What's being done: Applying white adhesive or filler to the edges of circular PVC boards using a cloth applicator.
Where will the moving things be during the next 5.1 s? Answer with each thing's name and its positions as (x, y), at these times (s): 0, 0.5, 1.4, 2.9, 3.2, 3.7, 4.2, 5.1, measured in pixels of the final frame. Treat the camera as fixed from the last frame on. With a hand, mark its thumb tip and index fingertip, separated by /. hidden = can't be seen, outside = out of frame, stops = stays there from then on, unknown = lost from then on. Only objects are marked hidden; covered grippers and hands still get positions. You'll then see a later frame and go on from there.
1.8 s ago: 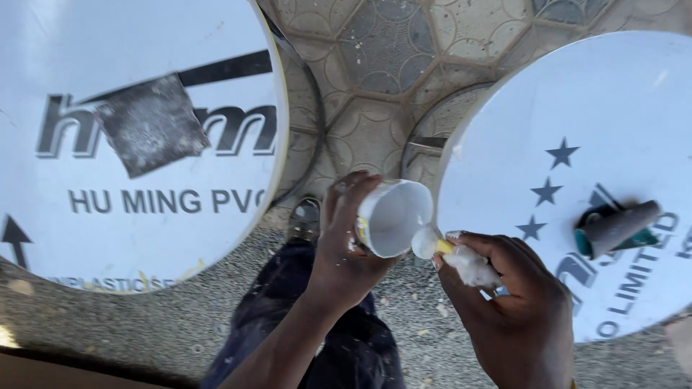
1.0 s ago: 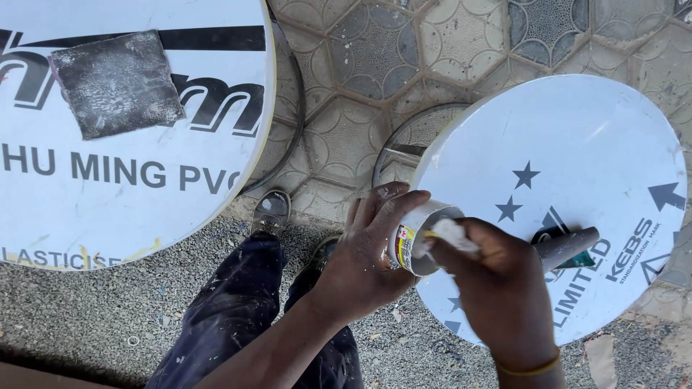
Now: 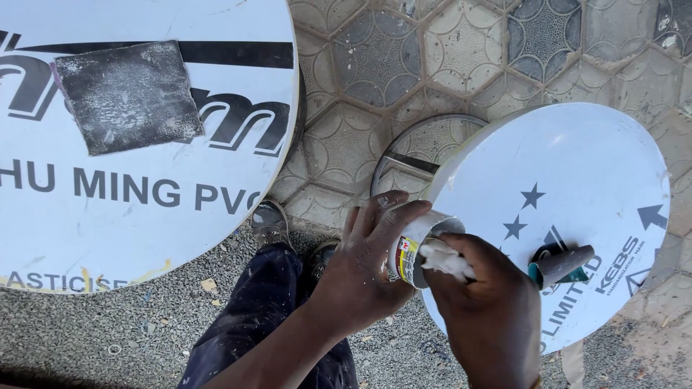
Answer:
white cut plastic container with yellow label: (424, 249) (415, 228) (386, 174) outside outside outside outside outside
cloth applicator with round white tip: (443, 258) (430, 241) (443, 232) (329, 33) outside (312, 152) outside (313, 150)
left hand: (424, 273)/(426, 208) (401, 260)/(418, 187) (364, 219)/(394, 132) outside outside outside outside outside
right hand: (435, 273)/(439, 244) (436, 257)/(423, 238) (447, 237)/(443, 221) (322, 36)/(326, 31) outside (301, 150)/(308, 159) outside (300, 149)/(315, 162)

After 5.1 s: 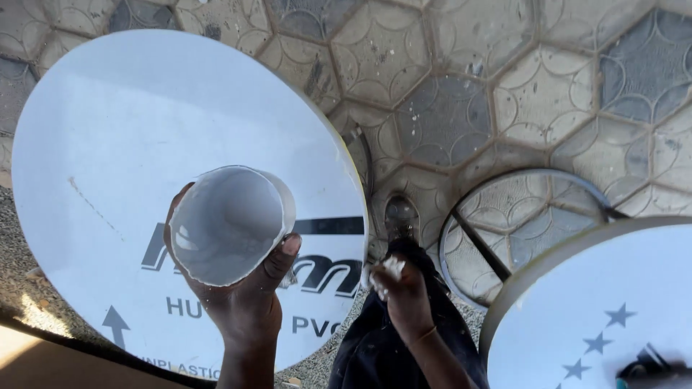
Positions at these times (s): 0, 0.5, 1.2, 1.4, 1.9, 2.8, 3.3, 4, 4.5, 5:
white cut plastic container with yellow label: (230, 225) (226, 274) (154, 139) (161, 104) (144, 77) (191, 101) (176, 81) (155, 122) (149, 130) (154, 144)
cloth applicator with round white tip: (382, 271) (392, 235) (302, 66) (222, 11) (384, 180) (178, 18) (178, 36) (172, 83) (179, 69) (183, 103)
left hand: (292, 239)/(191, 191) (291, 289)/(183, 239) (211, 122)/(111, 114) (217, 97)/(122, 91) (197, 72)/(115, 73) (217, 92)/(175, 105) (201, 71)/(154, 74) (190, 127)/(120, 115) (178, 125)/(116, 128) (184, 148)/(115, 131)
right hand: (370, 270)/(384, 282) (386, 230)/(382, 235) (297, 72)/(297, 70) (216, 17)/(227, 22) (375, 182)/(381, 194) (172, 21)/(178, 28) (196, 43)/(169, 29) (176, 103)/(188, 99) (174, 77)/(190, 70) (191, 119)/(194, 120)

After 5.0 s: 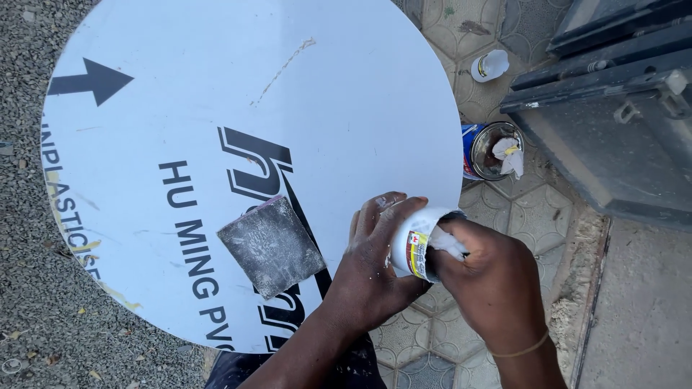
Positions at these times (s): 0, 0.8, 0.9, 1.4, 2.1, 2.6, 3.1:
white cut plastic container with yellow label: (424, 243) (416, 254) (415, 256) (399, 258) (471, 206) (539, 160) (514, 166)
cloth applicator with round white tip: (446, 242) (464, 277) (458, 282) (457, 294) (515, 251) (577, 201) (558, 194)
left hand: (428, 272)/(426, 204) (423, 288)/(408, 215) (419, 288)/(407, 216) (396, 293)/(400, 221) (465, 240)/(474, 173) (529, 189)/(542, 132) (519, 185)/(499, 134)
right hand: (436, 251)/(429, 242) (451, 286)/(462, 273) (441, 290)/(454, 276) (469, 280)/(457, 267) (517, 225)/(514, 224) (570, 183)/(559, 188) (589, 191)/(554, 174)

